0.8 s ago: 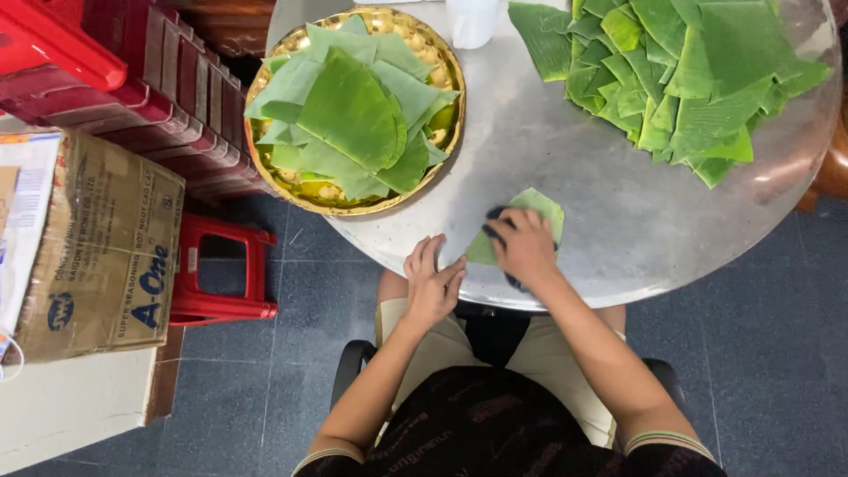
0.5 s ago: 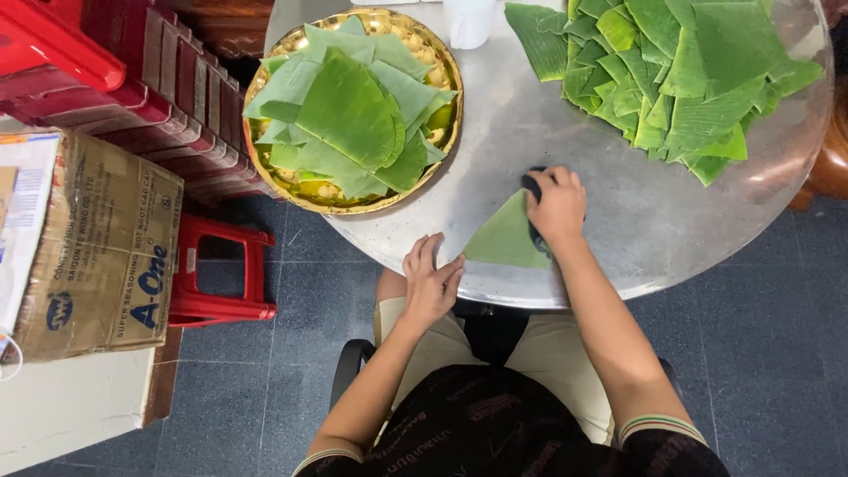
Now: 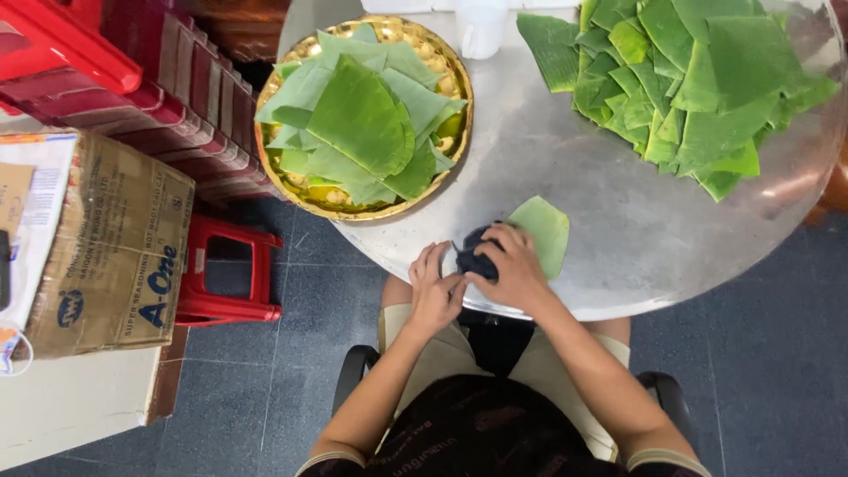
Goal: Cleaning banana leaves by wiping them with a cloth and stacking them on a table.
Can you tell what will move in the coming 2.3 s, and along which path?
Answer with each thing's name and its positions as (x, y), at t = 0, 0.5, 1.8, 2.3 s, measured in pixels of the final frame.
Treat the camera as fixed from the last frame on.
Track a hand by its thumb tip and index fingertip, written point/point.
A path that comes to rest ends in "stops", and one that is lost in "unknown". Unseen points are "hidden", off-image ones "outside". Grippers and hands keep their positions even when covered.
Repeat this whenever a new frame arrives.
dark wiping cloth: (482, 254) (523, 233) (510, 252) (530, 234)
right hand: (469, 276)/(478, 256) (515, 242)/(514, 228) (479, 253)/(484, 247) (495, 233)/(517, 225)

